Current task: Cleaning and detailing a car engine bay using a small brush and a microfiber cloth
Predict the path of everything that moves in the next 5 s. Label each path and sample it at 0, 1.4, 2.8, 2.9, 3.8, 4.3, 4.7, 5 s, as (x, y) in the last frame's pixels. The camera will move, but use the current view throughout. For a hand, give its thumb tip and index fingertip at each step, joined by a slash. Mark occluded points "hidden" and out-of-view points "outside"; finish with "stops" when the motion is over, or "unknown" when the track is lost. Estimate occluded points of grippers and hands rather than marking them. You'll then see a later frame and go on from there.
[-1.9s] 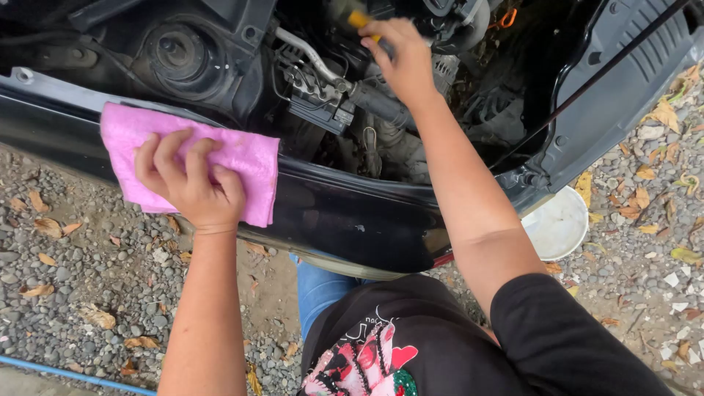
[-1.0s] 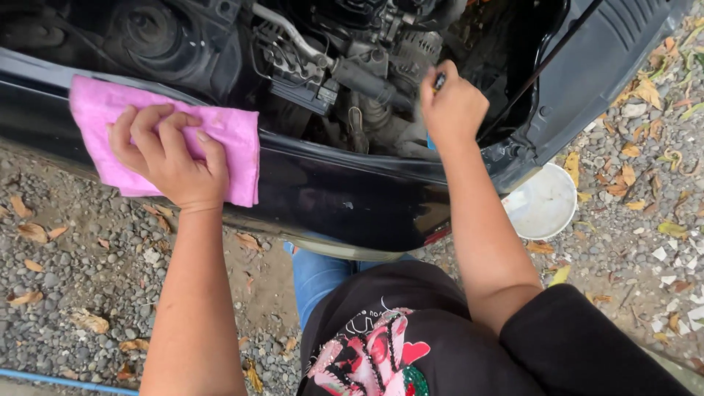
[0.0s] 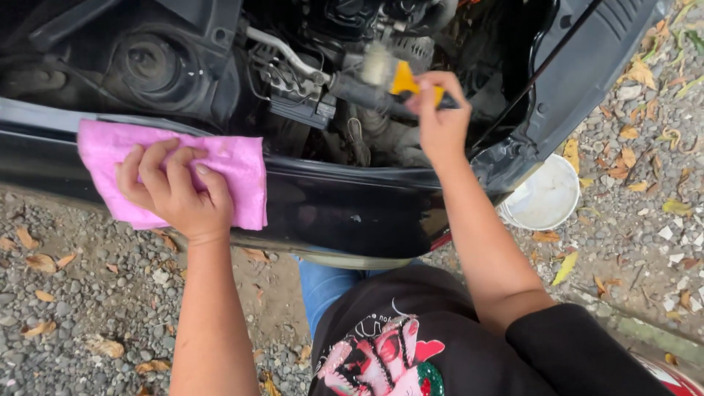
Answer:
yellow and black paintbrush: (404, 80) (433, 77) (365, 51) (369, 49) (404, 26) (396, 22) (400, 31) (415, 53)
pink microfiber cloth: (174, 176) (178, 178) (255, 186) (255, 181) stops
left hand: (193, 168)/(198, 158) (195, 167)/(197, 159) (298, 176)/(289, 164) (298, 176)/(290, 164) (290, 172)/(284, 168) stops
right hand: (429, 82)/(422, 85) (439, 82)/(442, 77) (365, 58)/(371, 48) (373, 63)/(378, 48) (423, 27)/(413, 28) (411, 29)/(403, 24) (416, 36)/(407, 38) (412, 47)/(410, 49)

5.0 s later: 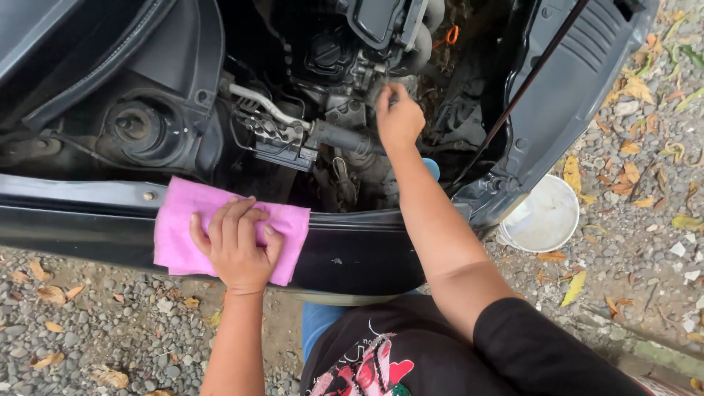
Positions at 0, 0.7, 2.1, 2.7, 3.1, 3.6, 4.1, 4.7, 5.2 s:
yellow and black paintbrush: (389, 96) (359, 73) (374, 72) (362, 73) (363, 78) (351, 49) (288, 81) (306, 36) (276, 50)
right hand: (385, 91)/(384, 91) (366, 83)/(360, 78) (398, 67)/(388, 68) (381, 71)/(368, 73) (377, 73)/(367, 79) (350, 58)/(349, 57) (300, 96)/(297, 88) (303, 66)/(302, 44) (284, 72)/(284, 60)

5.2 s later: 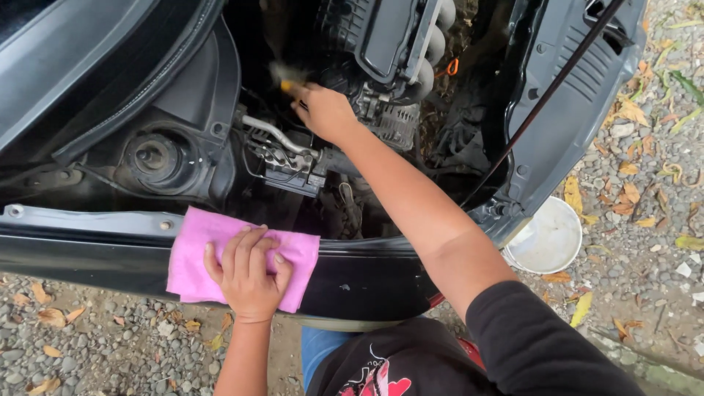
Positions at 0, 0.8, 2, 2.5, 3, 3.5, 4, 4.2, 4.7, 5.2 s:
yellow and black paintbrush: (287, 86) (369, 120) (357, 89) (368, 108) (368, 115) (386, 20) (387, 118) (357, 111) (381, 130) (389, 105)
right hand: (294, 106)/(294, 94) (364, 129)/(366, 128) (361, 111)/(354, 99) (365, 120)/(362, 117) (375, 107)/(367, 112) (399, 23)/(393, 19) (399, 99)/(387, 114) (366, 117)/(356, 109) (386, 129)/(384, 126) (386, 112)/(382, 113)

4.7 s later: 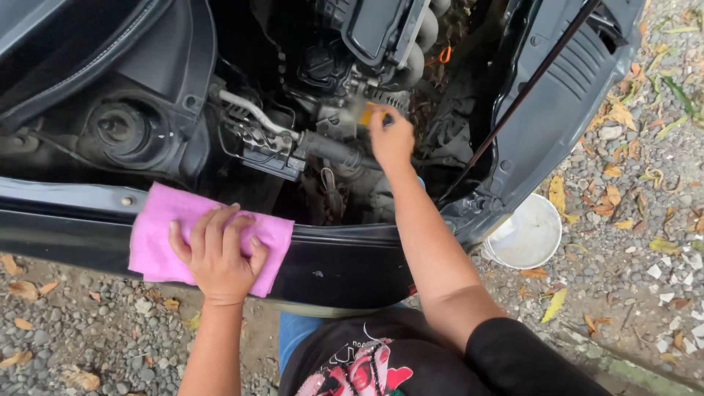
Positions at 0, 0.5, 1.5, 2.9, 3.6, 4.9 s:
yellow and black paintbrush: (367, 114) (377, 89) (380, 93) (315, 119) (361, 112) (382, 105)
right hand: (373, 114)/(371, 110) (374, 95)/(370, 97) (385, 97)/(380, 94) (320, 125)/(317, 119) (369, 108)/(361, 107) (392, 101)/(387, 98)

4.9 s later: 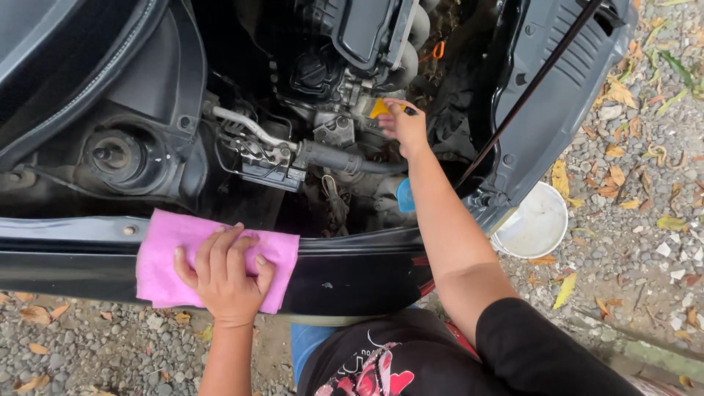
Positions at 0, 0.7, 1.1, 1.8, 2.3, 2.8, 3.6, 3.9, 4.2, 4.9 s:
yellow and black paintbrush: (380, 108) (392, 112) (398, 109) (383, 115) (382, 115) (382, 119) (390, 113) (400, 110) (383, 112) (392, 115)
pink microfiber cloth: (217, 263) (216, 265) (216, 262) (217, 264) (215, 261) (216, 262) (253, 263) (262, 260) stops
left hand: (259, 254)/(253, 241) (254, 252)/(249, 244) (257, 252)/(253, 243) (259, 254)/(254, 243) (254, 250)/(249, 241) (253, 252)/(250, 245) (295, 246)/(285, 236) (301, 244)/(297, 240) (301, 244)/(292, 246) (301, 244)/(297, 242)
right hand: (390, 104)/(384, 101) (387, 106)/(386, 110) (391, 102)/(390, 102) (383, 107)/(391, 106) (387, 108)/(382, 110) (387, 116)/(380, 116) (384, 109)/(381, 108) (397, 102)/(397, 102) (387, 107)/(383, 107) (395, 105)/(390, 109)

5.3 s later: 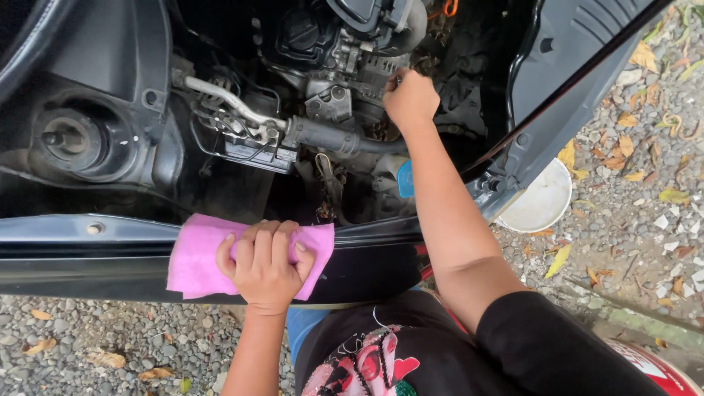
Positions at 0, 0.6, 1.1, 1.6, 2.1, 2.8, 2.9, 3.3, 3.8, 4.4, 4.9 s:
yellow and black paintbrush: (395, 80) (380, 129) (405, 149) (395, 158) (465, 216) (428, 98) (412, 108) (380, 146) (380, 139) (388, 126) (387, 141)
left hand: (292, 239)/(291, 229) (295, 240)/(286, 231) (294, 244)/(286, 232) (294, 243)/(286, 233) (310, 228)/(295, 226) (291, 225)/(293, 243) (291, 226)/(293, 241) (291, 230)/(295, 244) stops
right hand: (395, 83)/(389, 83) (379, 153)/(371, 141) (406, 166)/(395, 160) (399, 169)/(388, 166) (503, 214)/(479, 216) (435, 94)/(433, 90) (418, 92)/(413, 100) (372, 139)/(373, 140) (381, 133)/(383, 132) (390, 117)/(398, 121) (390, 136)/(388, 134)

